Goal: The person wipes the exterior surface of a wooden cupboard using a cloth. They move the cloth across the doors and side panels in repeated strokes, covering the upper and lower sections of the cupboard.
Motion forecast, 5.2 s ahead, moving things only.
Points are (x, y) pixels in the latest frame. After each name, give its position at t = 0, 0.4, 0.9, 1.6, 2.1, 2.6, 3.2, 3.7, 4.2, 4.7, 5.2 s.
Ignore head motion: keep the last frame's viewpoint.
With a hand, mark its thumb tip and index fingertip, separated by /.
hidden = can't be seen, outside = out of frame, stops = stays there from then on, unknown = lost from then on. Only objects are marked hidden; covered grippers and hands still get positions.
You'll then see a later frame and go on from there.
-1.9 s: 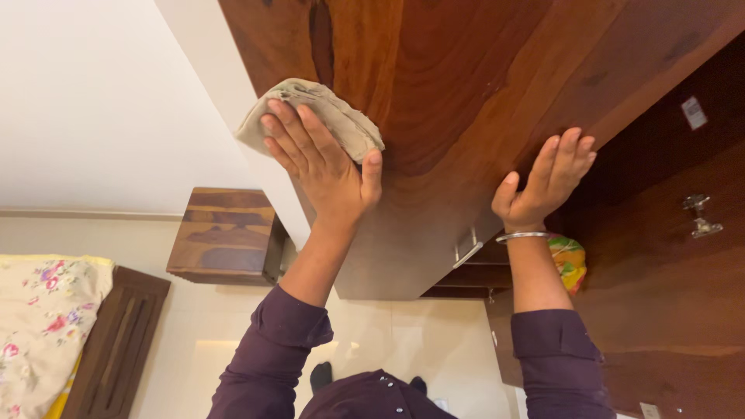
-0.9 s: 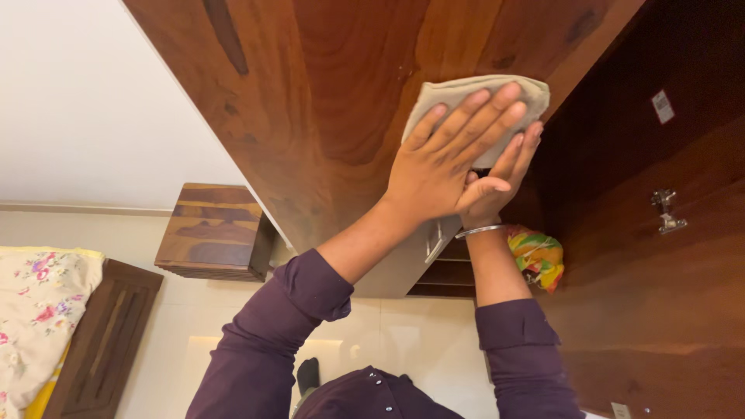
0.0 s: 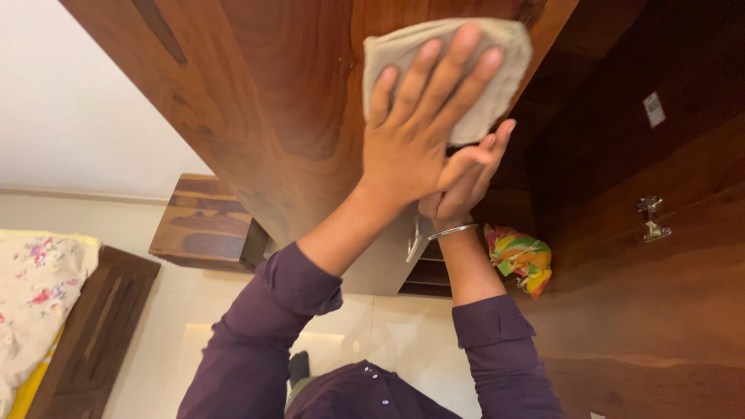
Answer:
beige cleaning cloth: (446, 79) (421, 128) (366, 52) (400, 130) (257, 110) (371, 57) (373, 140) (248, 127) (216, 60) (254, 126) (214, 127)
left hand: (500, 144)/(485, 54) (461, 183)/(456, 110) (437, 115)/(397, 20) (439, 184)/(437, 111) (309, 149)/(272, 85) (425, 122)/(408, 34) (404, 183)/(406, 128) (297, 160)/(273, 107) (263, 120)/(254, 44) (294, 174)/(276, 118) (242, 163)/(194, 111)
right hand: (433, 175)/(495, 141) (443, 184)/(493, 141) (443, 170)/(484, 131) (426, 173)/(478, 132) (437, 161)/(480, 129) (435, 162)/(479, 129) (433, 160)/(479, 128) (426, 162)/(481, 129) (287, 163)/(320, 116) (262, 169)/(308, 100) (265, 151)/(311, 99)

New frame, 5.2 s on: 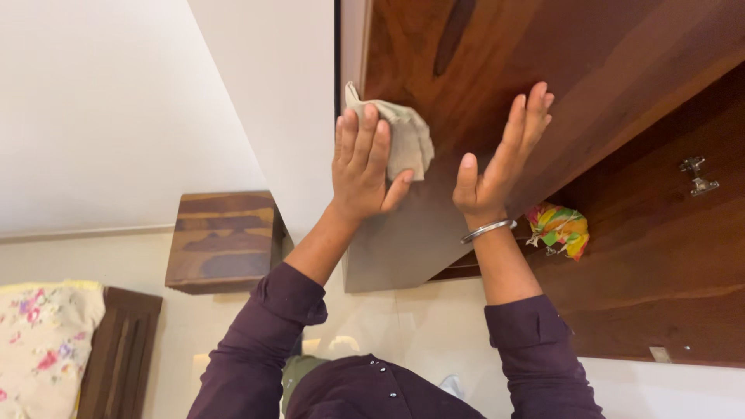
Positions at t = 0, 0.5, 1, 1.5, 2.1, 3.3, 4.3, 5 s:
beige cleaning cloth: (389, 135) (356, 59) (336, 14) (355, 1) (353, 88) (346, 121) (344, 69) (355, 81)
left hand: (408, 167)/(381, 121) (368, 117)/(348, 18) (323, 44)/outside (352, 68)/outside (372, 129)/(349, 65) (354, 150)/(348, 87) (359, 128)/(352, 45) (369, 140)/(358, 64)
right hand: (468, 152)/(524, 98) (407, 119)/(480, 70) (407, 120)/(472, 75) (410, 125)/(471, 81) (405, 132)/(459, 94) (358, 152)/(411, 113) (372, 138)/(421, 134) (361, 135)/(414, 126)

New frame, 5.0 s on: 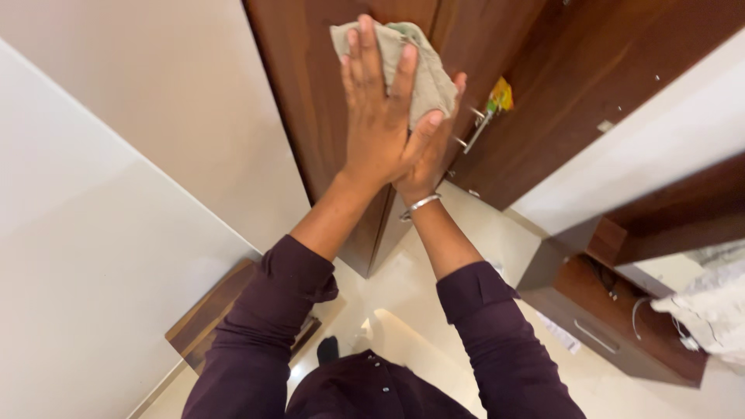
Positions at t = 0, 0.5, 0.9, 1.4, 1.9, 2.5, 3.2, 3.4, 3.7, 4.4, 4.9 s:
beige cleaning cloth: (398, 72) (395, 85) (383, 66) (364, 86) (387, 49) (396, 72) (395, 32) outside outside outside (387, 31)
left hand: (440, 114)/(404, 53) (434, 124)/(402, 62) (421, 100)/(387, 31) (392, 111)/(351, 53) (430, 96)/(389, 17) (442, 121)/(412, 49) (435, 80)/outside (400, 43)/outside (357, 0)/outside (399, 32)/outside (429, 86)/(413, 5)
right hand: (407, 120)/(441, 79) (402, 125)/(431, 85) (412, 136)/(451, 86) (411, 139)/(450, 88) (409, 119)/(442, 85) (402, 118)/(445, 80) (439, 116)/(463, 63) (452, 63)/outside (456, 58)/outside stops

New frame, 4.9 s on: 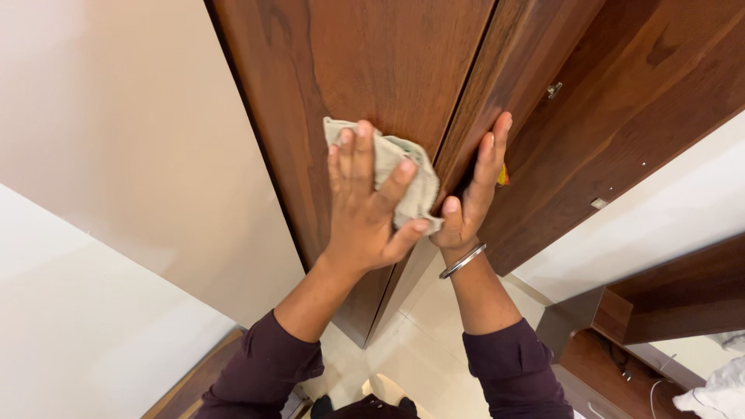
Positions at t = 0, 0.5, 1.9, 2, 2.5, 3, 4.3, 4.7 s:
beige cleaning cloth: (387, 173) (391, 165) (359, 136) (366, 147) (338, 125) (369, 170) (314, 157) (354, 195)
left hand: (428, 222)/(412, 156) (436, 217)/(410, 146) (407, 182)/(362, 115) (411, 195)/(372, 128) (383, 167)/(334, 101) (411, 217)/(387, 151) (347, 178)/(299, 133) (393, 223)/(352, 167)
right hand: (455, 197)/(492, 132) (456, 198)/(492, 131) (417, 226)/(493, 134) stops

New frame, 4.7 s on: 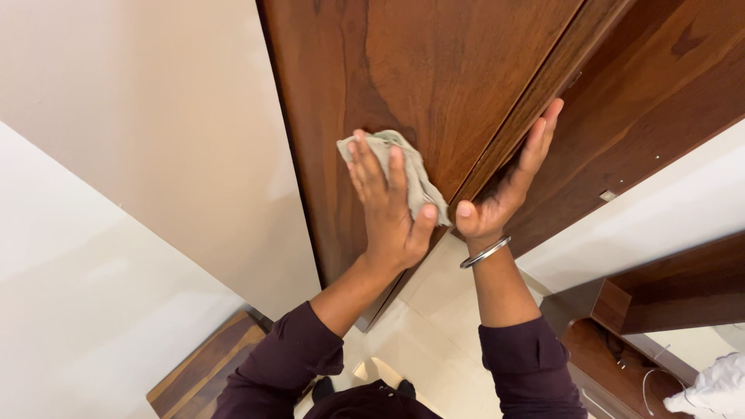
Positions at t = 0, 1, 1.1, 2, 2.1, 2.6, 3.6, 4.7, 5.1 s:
beige cleaning cloth: (393, 175) (402, 185) (398, 185) (388, 184) (371, 152) (416, 185) (413, 188) (411, 194) (414, 160)
left hand: (432, 204)/(393, 146) (435, 224)/(413, 167) (432, 222)/(412, 165) (419, 218)/(397, 165) (401, 186)/(372, 130) (441, 227)/(425, 168) (440, 227)/(421, 171) (435, 232)/(418, 179) (440, 204)/(421, 136)
right hand: (462, 206)/(543, 120) (441, 233)/(500, 171) (439, 234)/(498, 173) (439, 233)/(497, 176) stops

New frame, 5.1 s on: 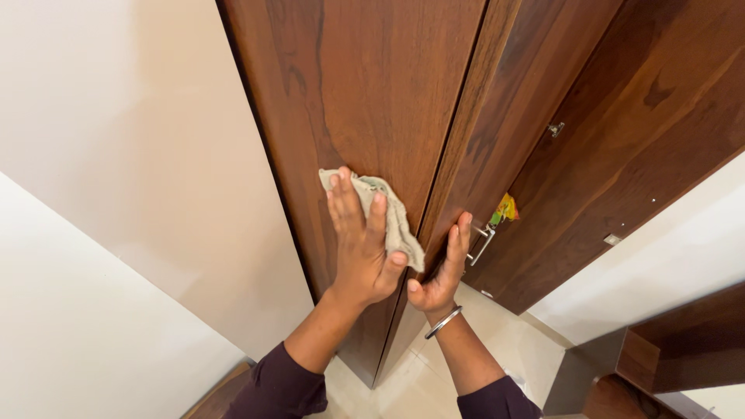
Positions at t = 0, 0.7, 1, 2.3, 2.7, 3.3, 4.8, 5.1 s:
beige cleaning cloth: (374, 214) (376, 210) (384, 241) (379, 244) (364, 209) (356, 185) (376, 227) (346, 182)
left hand: (400, 254)/(377, 193) (406, 256)/(380, 189) (412, 281)/(399, 228) (407, 278)/(389, 228) (395, 249)/(362, 188) (388, 229)/(362, 163) (405, 278)/(388, 212) (376, 232)/(358, 167)

